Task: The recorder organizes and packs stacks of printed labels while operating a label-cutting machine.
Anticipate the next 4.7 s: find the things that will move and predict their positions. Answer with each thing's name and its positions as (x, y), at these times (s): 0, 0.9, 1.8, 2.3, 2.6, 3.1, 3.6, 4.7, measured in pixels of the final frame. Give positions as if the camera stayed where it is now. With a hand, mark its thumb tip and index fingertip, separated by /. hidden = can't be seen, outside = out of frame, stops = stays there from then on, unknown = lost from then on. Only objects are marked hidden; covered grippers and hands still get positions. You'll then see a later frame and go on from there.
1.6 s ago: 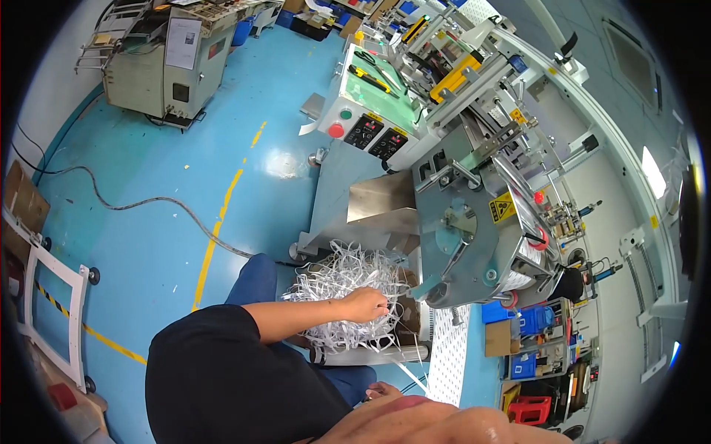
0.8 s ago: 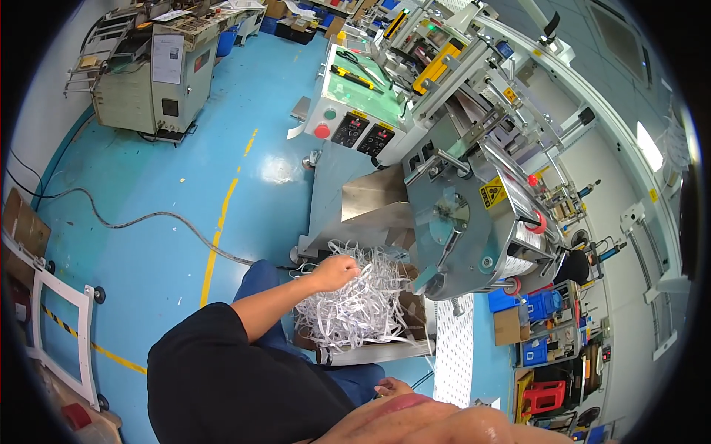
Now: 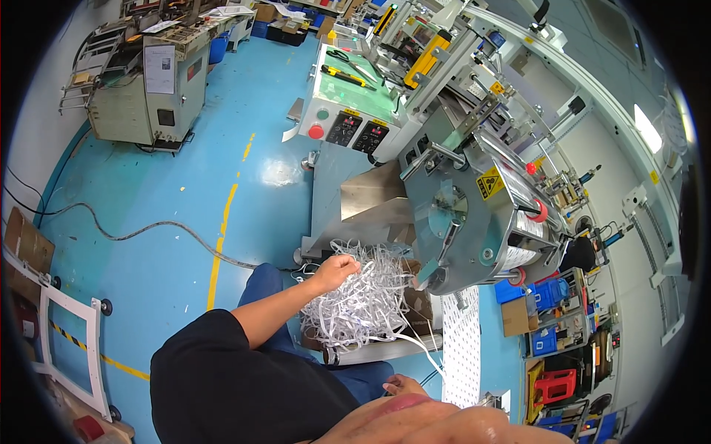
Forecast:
long white paper trim strips: (400, 335) (383, 307) (389, 320) (391, 326) (378, 331) (372, 334) (372, 340) (374, 316)
left hand: (358, 264)/(357, 273) (309, 239)/(313, 244) (339, 282)/(336, 275) (337, 278)/(336, 272) (312, 264)/(311, 262) (314, 230)/(319, 236) (326, 269)/(327, 264) (284, 212)/(289, 212)
right hand: (385, 386)/(390, 382) (386, 386)/(392, 381) (385, 386)/(392, 376) (389, 383)/(395, 372) (386, 387)/(393, 376) (385, 382)/(392, 371) (384, 384)/(391, 371) (410, 318)/(418, 306)

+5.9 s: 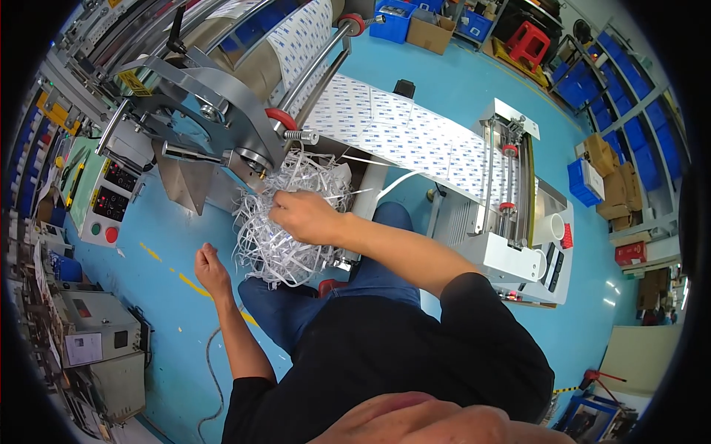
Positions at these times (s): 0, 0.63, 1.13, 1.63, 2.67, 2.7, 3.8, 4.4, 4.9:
long white paper trim strips: (333, 202) (349, 200) (356, 210) (365, 189) (370, 220) (370, 219) (324, 203) (323, 192) (331, 217)
left hand: (205, 244)/(214, 254) (250, 207)/(250, 208) (318, 176)/(326, 189) (293, 206)/(286, 210) (296, 200)/(292, 204) (296, 199)/(292, 203) (239, 208)/(247, 212) (283, 209)/(278, 206) (245, 235)/(243, 238)
right hand: (285, 221)/(281, 218) (297, 229)/(290, 223) (296, 247)/(294, 242) (348, 250)/(331, 228) (474, 123)/(469, 120) (476, 123)/(471, 120) (461, 130)/(455, 123) (458, 133)/(451, 128) (458, 137)/(452, 131)

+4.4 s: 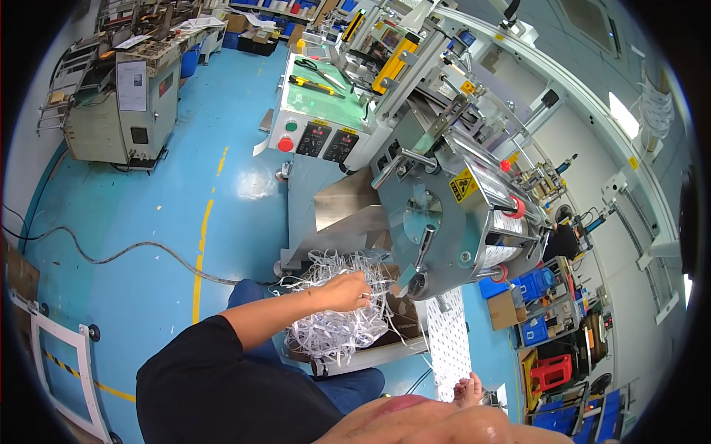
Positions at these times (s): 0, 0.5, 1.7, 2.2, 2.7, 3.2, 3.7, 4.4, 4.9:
long white paper trim strips: (393, 329) (382, 344) (397, 339) (374, 348) (373, 336) (378, 333) (365, 334) (405, 366) (422, 373)
left hand: (366, 307)/(362, 301) (331, 285)/(326, 283) (342, 301)/(341, 296) (295, 260)/(292, 259) (287, 239)/(286, 239) (293, 236)/(292, 235) (259, 213)/(260, 216) (402, 342)/(403, 337) (430, 358)/(440, 352)
right hand: (472, 379)/(471, 374) (469, 382)/(469, 376) (462, 382)/(461, 376) (448, 384)/(449, 377) (445, 383)/(447, 377) (432, 383)/(436, 377) (435, 384)/(440, 379) (438, 382)/(442, 376) (429, 382)/(433, 376)

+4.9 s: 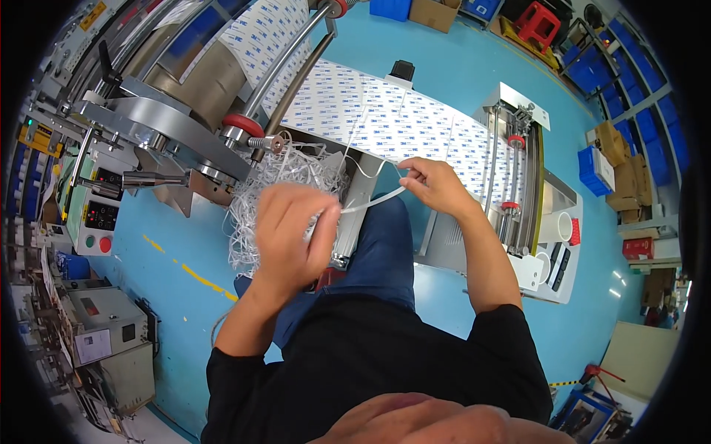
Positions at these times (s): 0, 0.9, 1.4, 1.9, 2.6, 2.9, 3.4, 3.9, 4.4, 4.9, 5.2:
long white paper trim strips: (371, 203) (361, 190) (374, 186) (345, 169) (323, 210) (336, 214) (337, 208) (335, 220) (334, 217) (368, 211) (355, 191)
left hand: (331, 210)/(328, 195) (284, 192)/(279, 198) (292, 200)/(287, 206) (266, 197)/(266, 203) (233, 236)/(235, 237) (236, 240)/(233, 240) (221, 241)/(224, 243) (205, 258)/(211, 259) (186, 275)/(195, 267) (356, 178)/(346, 168) (312, 167)/(309, 175)
right hand: (406, 182)/(405, 169) (428, 165)/(424, 153) (439, 153)/(438, 144) (463, 117)/(459, 112) (456, 126)/(452, 120) (466, 135)/(463, 128) (449, 139)/(446, 134) (441, 146)/(439, 143) (443, 146)/(440, 140) (443, 144)/(441, 140) (438, 147)/(437, 144)

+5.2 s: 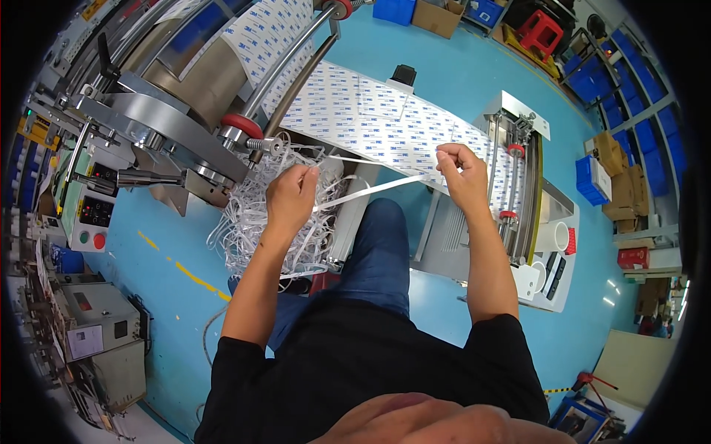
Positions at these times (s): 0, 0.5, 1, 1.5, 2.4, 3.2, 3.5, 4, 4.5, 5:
long white paper trim strips: (355, 195) (350, 235) (355, 208) (358, 215) (336, 213) (329, 226) (316, 215) (325, 218) (328, 220) (356, 214)
left hand: (313, 170)/(310, 178) (260, 212)/(257, 215) (240, 226)/(240, 230) (242, 226)/(242, 229) (182, 262)/(187, 263) (191, 236)/(201, 232) (183, 245)/(192, 241) (189, 278)/(197, 272) (188, 265)/(176, 264) (329, 157)/(330, 164)
right hand: (440, 155)/(439, 151) (441, 155)/(439, 150) (438, 157)/(437, 153) (449, 150)/(448, 148) (458, 149)/(457, 147) (462, 131)/(461, 130) (464, 127)/(461, 126) (466, 134)/(463, 134) (462, 143)/(459, 140) (453, 152)/(452, 148)

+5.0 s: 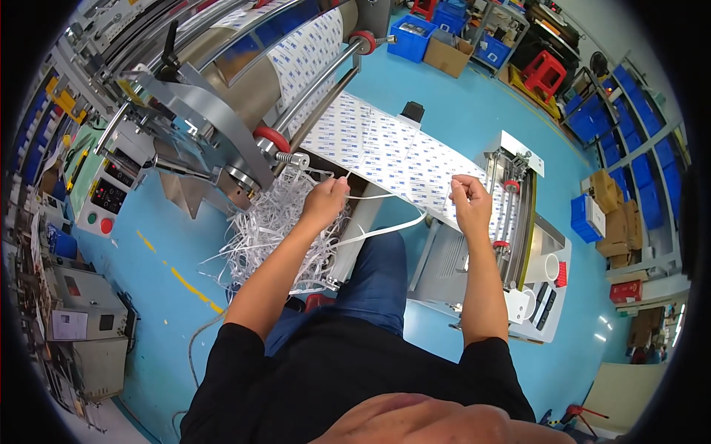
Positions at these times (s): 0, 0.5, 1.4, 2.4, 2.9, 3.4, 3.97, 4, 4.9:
long white paper trim strips: (361, 236) (377, 248) (351, 227) (327, 229) (326, 233) (325, 232) (321, 235) (321, 235) (352, 239)
left hand: (342, 180)/(341, 187) (349, 193)/(339, 197) (280, 222)/(278, 228) (213, 258)/(220, 262) (211, 255)/(217, 255) (214, 256)/(219, 255) (180, 272)/(188, 268) (179, 273)/(187, 266) (341, 179)/(330, 175)

